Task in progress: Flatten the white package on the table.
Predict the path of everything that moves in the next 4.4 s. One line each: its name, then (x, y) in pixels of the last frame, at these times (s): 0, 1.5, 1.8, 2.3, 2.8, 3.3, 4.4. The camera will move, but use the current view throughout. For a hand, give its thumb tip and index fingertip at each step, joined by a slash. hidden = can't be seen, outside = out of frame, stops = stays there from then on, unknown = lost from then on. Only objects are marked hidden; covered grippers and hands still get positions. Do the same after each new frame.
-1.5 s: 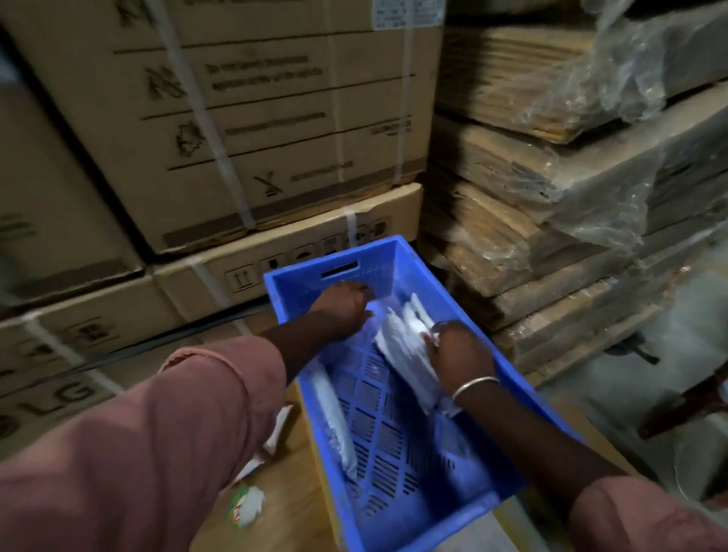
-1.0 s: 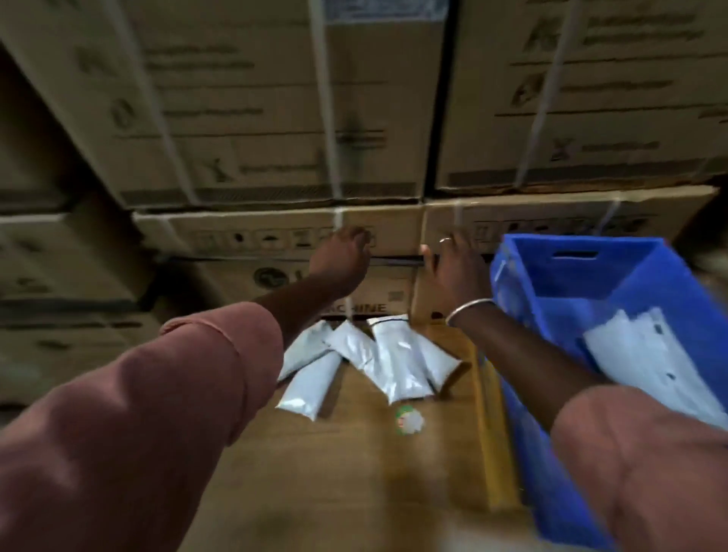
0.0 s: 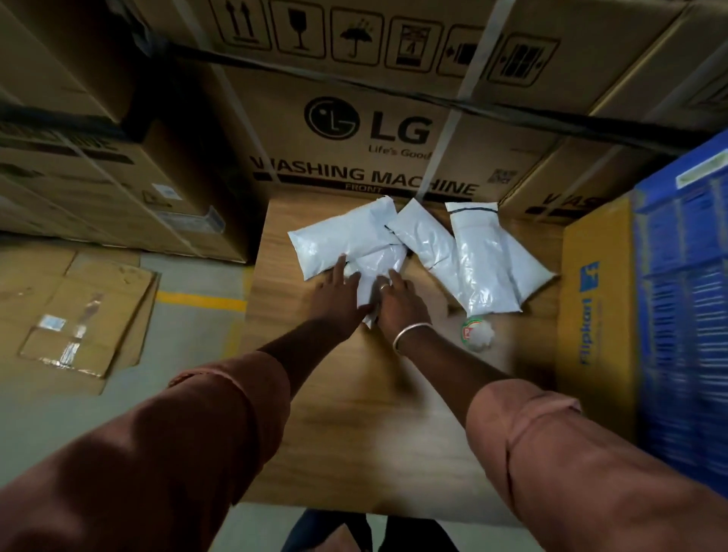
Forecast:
white plastic package: (373, 277) (397, 398) (400, 398) (401, 400) (399, 401) (401, 398) (399, 301)
left hand: (370, 306)/(355, 274) (385, 407)/(379, 376) (384, 408)/(379, 377) (398, 398)/(392, 368) (399, 399)/(393, 367) (400, 398)/(392, 369) (373, 295)/(378, 281)
right hand: (380, 305)/(382, 277) (399, 411)/(400, 377) (398, 411)/(400, 378) (427, 397)/(430, 363) (424, 396)/(429, 364) (426, 396)/(429, 365) (464, 300)/(446, 280)

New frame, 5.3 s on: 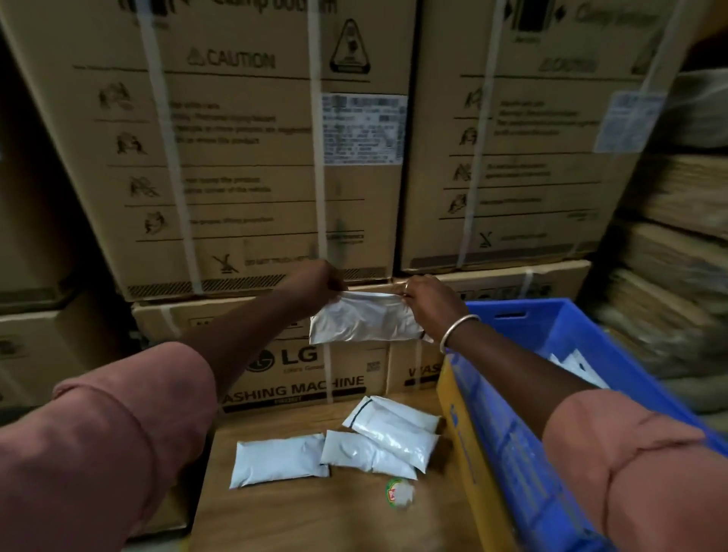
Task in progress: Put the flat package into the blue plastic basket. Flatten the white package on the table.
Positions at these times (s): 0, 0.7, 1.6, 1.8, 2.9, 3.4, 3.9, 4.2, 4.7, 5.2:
white plastic package: (366, 319) (576, 344) (554, 409) (555, 410) (556, 391) stops
white plastic package: (280, 460) (280, 460) (280, 460) (280, 460) (280, 460) (281, 463) outside outside stops
left hand: (335, 295)/(341, 289) (555, 306)/(566, 306) (552, 366)/(559, 369) (552, 365)/(559, 363) (241, 378)/(243, 374) (276, 474)/(272, 451) outside outside outside outside
right hand: (411, 298)/(401, 297) (632, 343)/(623, 334) (596, 410)/(597, 405) (588, 408)/(597, 404) (305, 388)/(306, 371) (301, 467)/(296, 450) outside outside outside outside

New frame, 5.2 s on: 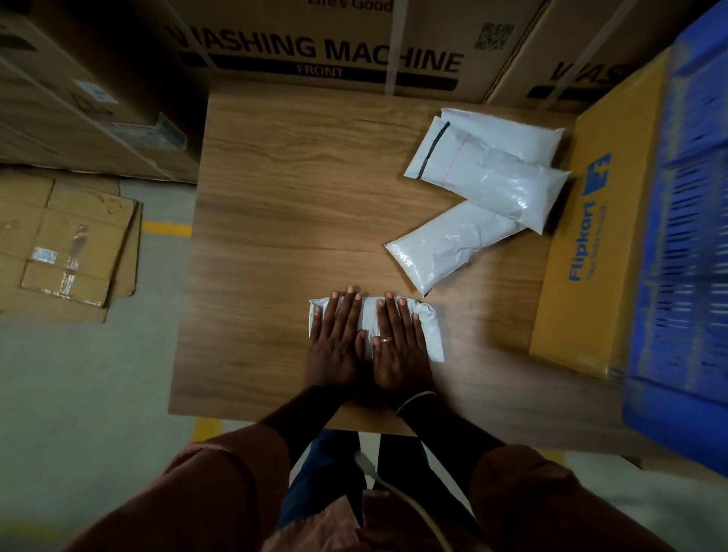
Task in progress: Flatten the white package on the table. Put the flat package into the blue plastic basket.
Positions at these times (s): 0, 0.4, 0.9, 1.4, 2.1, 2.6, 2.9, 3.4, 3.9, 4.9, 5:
white plastic package: (374, 328) (385, 329) (385, 329) (385, 339) outside hidden hidden outside outside outside outside
left hand: (358, 331)/(352, 298) (376, 327)/(372, 296) (378, 327)/(372, 293) (377, 331)/(374, 309) outside unknown
right hand: (380, 339)/(388, 304) (411, 331)/(418, 299) (410, 331)/(422, 300) (408, 332)/(410, 310) outside unknown

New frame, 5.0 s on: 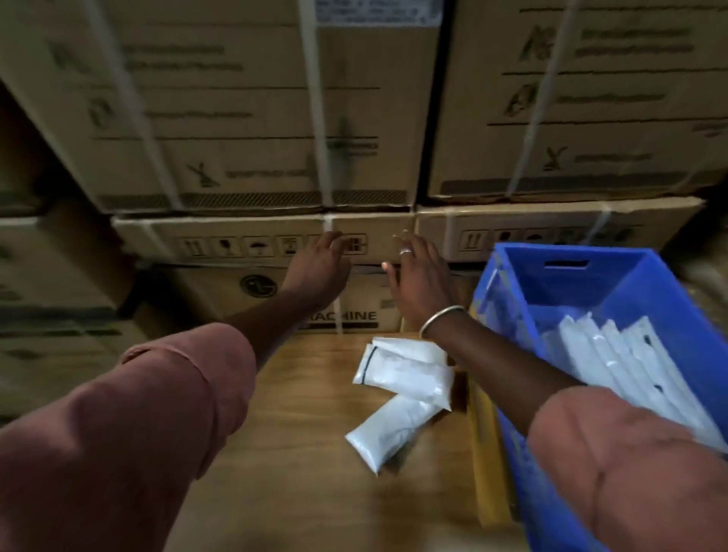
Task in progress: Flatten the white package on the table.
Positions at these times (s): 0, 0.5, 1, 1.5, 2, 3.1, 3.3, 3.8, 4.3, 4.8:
white plastic package: (390, 429) (390, 429) (409, 436) (372, 496) (370, 507) (362, 498) stops
left hand: (348, 260)/(348, 245) (340, 360)/(336, 342) (371, 476)/(371, 443) (349, 482)/(339, 458) (366, 501)/(354, 467) (332, 495)/(327, 467) (335, 491)/(330, 459) (336, 490)/(331, 458) (342, 482)/(332, 455) (341, 484)/(333, 457)
right hand: (390, 267)/(397, 245) (381, 388)/(374, 366) (376, 479)/(382, 449) (380, 471)/(386, 447) (379, 493)/(389, 463) (352, 500)/(356, 464) (352, 502)/(357, 467) (349, 501)/(359, 467) (371, 483)/(382, 453) (372, 483)/(385, 454)

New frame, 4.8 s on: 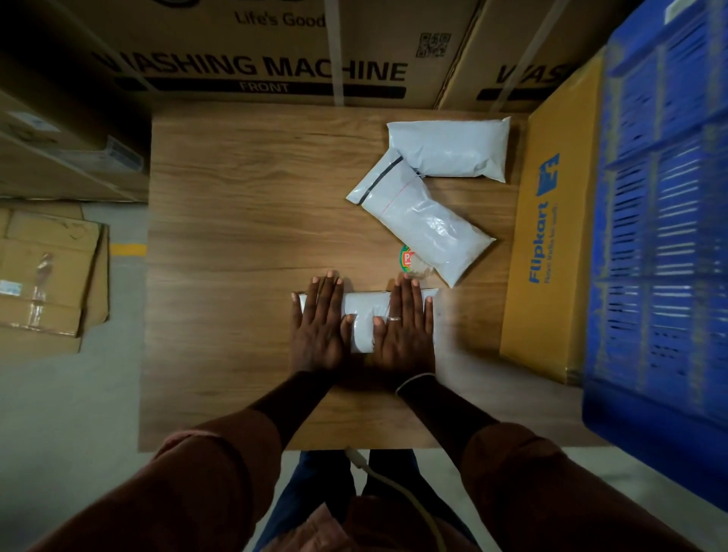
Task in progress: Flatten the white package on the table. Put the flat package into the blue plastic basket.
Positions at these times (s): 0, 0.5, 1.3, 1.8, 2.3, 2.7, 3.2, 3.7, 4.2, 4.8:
white plastic package: (365, 320) (365, 328) hidden hidden hidden outside outside outside outside outside
left hand: (344, 314)/(333, 284) (353, 320)/(339, 302) unknown
right hand: (383, 316)/(402, 285) (380, 319)/(391, 299) unknown

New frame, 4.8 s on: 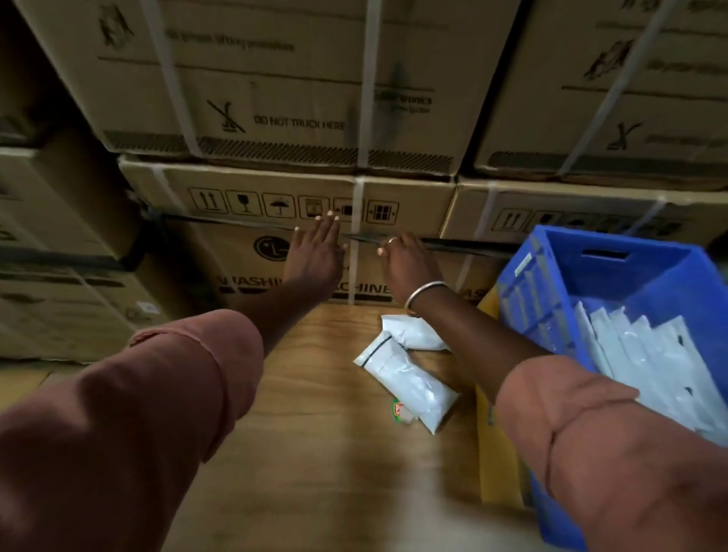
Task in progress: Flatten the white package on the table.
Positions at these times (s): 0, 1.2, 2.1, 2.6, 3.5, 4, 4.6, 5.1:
white package with black stripe: (406, 381) (373, 468) (379, 470) (373, 464) (371, 474) (368, 469) (365, 475) (366, 476)
left hand: (344, 243)/(334, 218) (350, 446)/(345, 422) (353, 444)/(344, 420) (365, 449)/(363, 420) (376, 448)/(371, 422) (358, 447)/(353, 421) (339, 460)/(331, 432) (345, 458)/(336, 447)
right hand: (384, 251)/(385, 251) (370, 452)/(376, 422) (365, 451)/(377, 421) (383, 443)/(387, 419) (391, 445)/(400, 424) (383, 451)/(389, 422) (376, 453)/(383, 427) (383, 471)/(383, 449)

